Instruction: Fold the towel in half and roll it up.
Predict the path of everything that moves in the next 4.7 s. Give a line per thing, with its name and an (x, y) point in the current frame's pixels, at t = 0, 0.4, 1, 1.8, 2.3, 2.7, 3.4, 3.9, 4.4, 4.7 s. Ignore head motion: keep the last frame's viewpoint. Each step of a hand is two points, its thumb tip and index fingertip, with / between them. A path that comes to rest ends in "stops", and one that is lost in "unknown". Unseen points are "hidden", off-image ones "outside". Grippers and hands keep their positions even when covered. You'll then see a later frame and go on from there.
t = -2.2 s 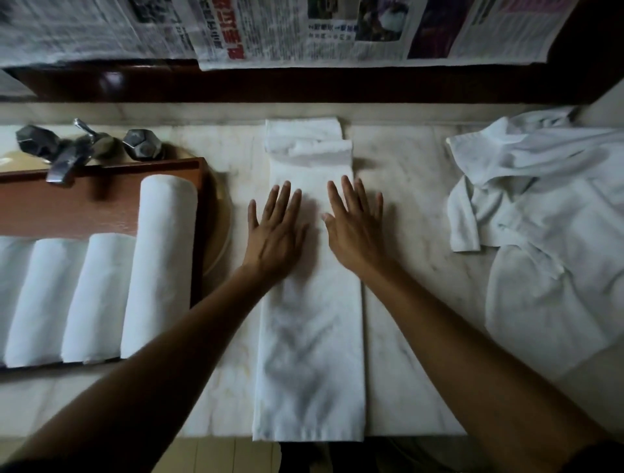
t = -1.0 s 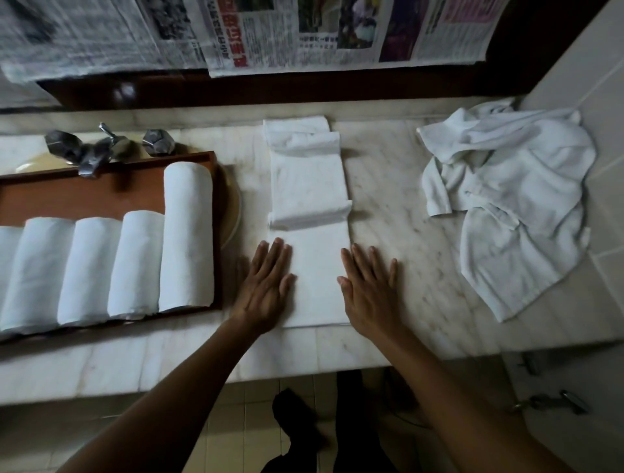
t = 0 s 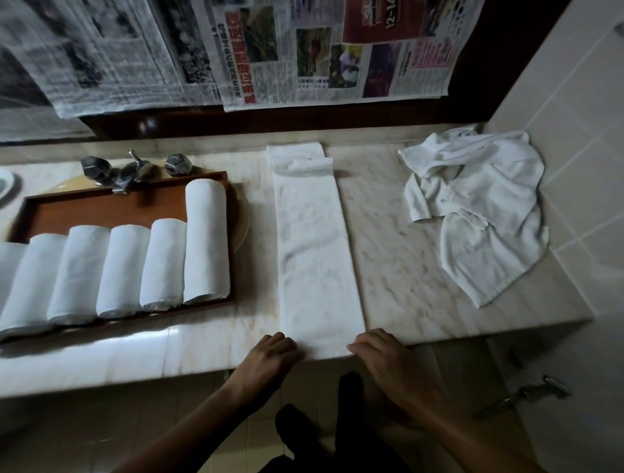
left hand: (290, 364)/(302, 361) (292, 351)/(294, 348) (287, 351)/(297, 346) (287, 365)/(300, 349) (287, 347)/(296, 340) (286, 333)/(285, 332) (289, 341)/(296, 333) (287, 344)/(295, 331) (291, 328)/(292, 327) (288, 324)/(286, 326)
right hand: (365, 355)/(352, 347) (355, 345)/(354, 340) (359, 345)/(339, 344) (359, 350)/(341, 343) (355, 327)/(344, 327) (366, 325)/(344, 323) (355, 331)/(342, 327) (362, 332)/(348, 321) (365, 323)/(352, 319) (352, 336)/(341, 324)

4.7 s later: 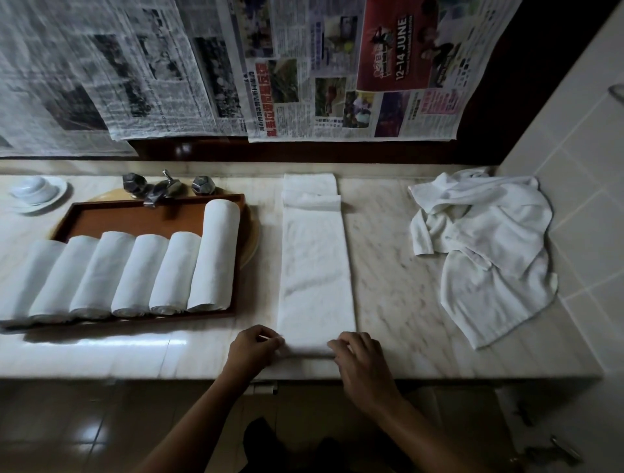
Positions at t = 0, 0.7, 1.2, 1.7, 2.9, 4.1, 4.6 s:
left hand: (281, 340)/(278, 343) (277, 387)/(298, 334) (284, 363)/(294, 350) (287, 344)/(292, 338) (305, 340)/(307, 337) (292, 363)/(301, 349) (294, 341)/(292, 339)
right hand: (341, 361)/(331, 347) (345, 357)/(333, 341) (349, 358)/(340, 349) (337, 370)/(324, 349) (346, 366)/(317, 341) (343, 366)/(335, 346) (348, 349)/(341, 340)

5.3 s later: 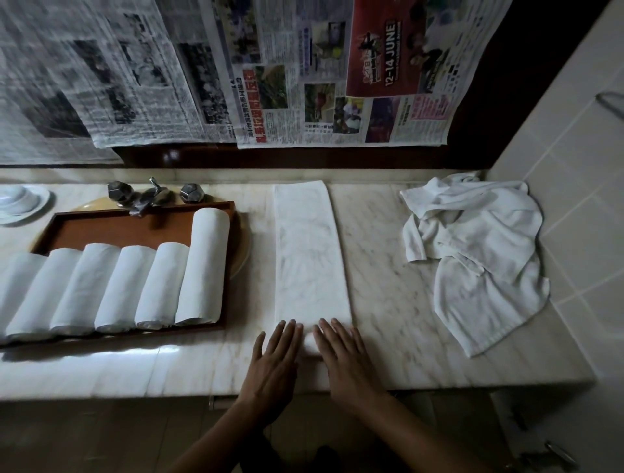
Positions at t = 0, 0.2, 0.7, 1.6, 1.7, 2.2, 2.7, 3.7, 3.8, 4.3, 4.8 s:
white folded hand towel: (310, 274) (310, 270) (309, 290) (308, 287) (308, 286) (307, 282) (306, 298) (308, 292) (307, 291) (309, 313) (307, 306)
left hand: (292, 369)/(298, 330) (286, 376)/(295, 327) (285, 391)/(298, 351) (289, 360)/(291, 341) (288, 360)/(289, 335) (302, 365)/(299, 334) (295, 361)/(296, 358) (296, 384)/(299, 340) (296, 373)/(301, 331) (301, 380)/(297, 361) (302, 356)/(300, 358)
right hand: (332, 368)/(318, 335) (338, 367)/(320, 326) (348, 382)/(329, 350) (335, 387)/(320, 347) (335, 383)/(321, 346) (322, 358)/(316, 326) (326, 362)/(320, 354) (330, 374)/(317, 335) (329, 375)/(318, 332) (321, 382)/(323, 357) (324, 377)/(316, 352)

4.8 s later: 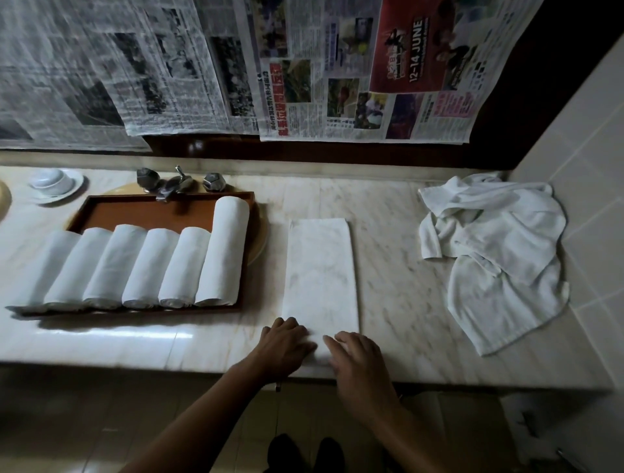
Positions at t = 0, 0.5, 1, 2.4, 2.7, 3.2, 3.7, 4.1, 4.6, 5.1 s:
white folded hand towel: (321, 296) (320, 290) (320, 286) (323, 282) (322, 285) (315, 310) (313, 304) (313, 298) (315, 300) (313, 314)
left hand: (314, 343)/(312, 347) (318, 364)/(316, 324) (321, 352)/(320, 316) (321, 346)/(319, 314) (315, 350)/(316, 315) (299, 355)/(297, 341) (298, 335)/(296, 339) (302, 331)/(296, 315) (305, 336)/(302, 321) (304, 335)/(299, 339)
right hand: (335, 365)/(328, 341) (334, 362)/(332, 315) (337, 298)/(334, 270) (342, 276)/(340, 264) (339, 369)/(337, 317) (328, 381)/(334, 346) (327, 356)/(324, 333) (336, 364)/(316, 322) (325, 354)/(314, 317) (322, 345)/(324, 334)

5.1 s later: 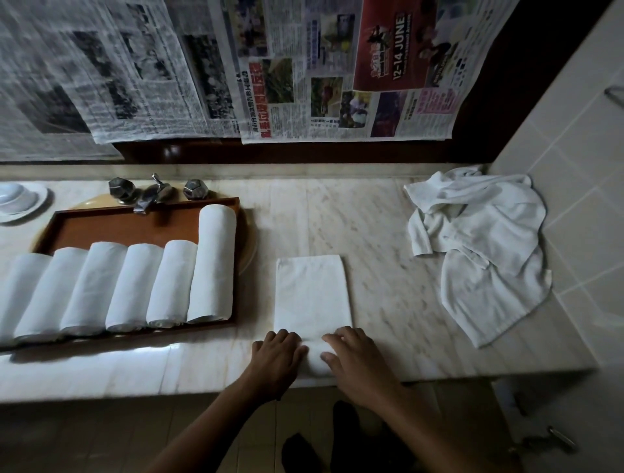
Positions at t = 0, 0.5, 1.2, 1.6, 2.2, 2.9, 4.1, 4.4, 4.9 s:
white folded hand towel: (312, 321) (313, 315) (314, 329) (315, 325) (314, 328) (314, 325) (309, 334) (310, 330) (308, 318)
left hand: (305, 345)/(298, 347) (305, 340)/(300, 330) (312, 372)/(305, 341) (312, 352)/(307, 337) (296, 338)/(289, 335) (300, 328)/(298, 321) (306, 356)/(301, 333) (304, 338)/(299, 322) (279, 318)/(272, 309)
right hand: (324, 353)/(325, 341) (328, 375)/(322, 336) (331, 375)/(321, 340) (333, 368)/(322, 328) (314, 362)/(323, 329) (320, 374)/(315, 333) (320, 371)/(313, 329) (331, 366)/(313, 324) (325, 336)/(305, 292)

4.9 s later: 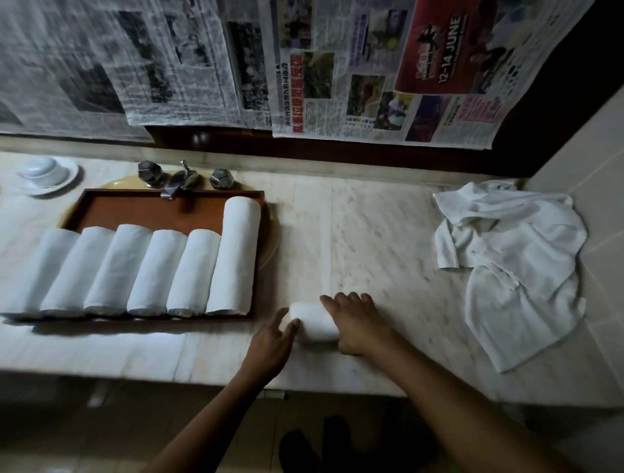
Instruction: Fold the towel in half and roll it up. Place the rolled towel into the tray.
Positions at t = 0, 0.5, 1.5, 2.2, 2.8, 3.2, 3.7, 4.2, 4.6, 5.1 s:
white folded hand towel: (326, 322) (321, 326) (246, 262) (104, 204) (126, 227) (118, 225) (113, 221) stops
left hand: (297, 319)/(290, 309) (308, 302)/(303, 305) (202, 243)/(201, 241) (48, 172)/(56, 183) (78, 204)/(81, 209) (63, 209)/(67, 205) (46, 225)/(47, 218) (83, 232)/(88, 223) (173, 235)/(177, 228) (330, 264)/(341, 261)
right hand: (341, 341)/(324, 295) (337, 342)/(319, 303) (260, 247)/(269, 235) (93, 181)/(111, 174) (127, 202)/(140, 219) (121, 214)/(137, 206) (137, 218)/(142, 209) (196, 243)/(188, 233) (274, 278)/(267, 267) (420, 341)/(415, 331)

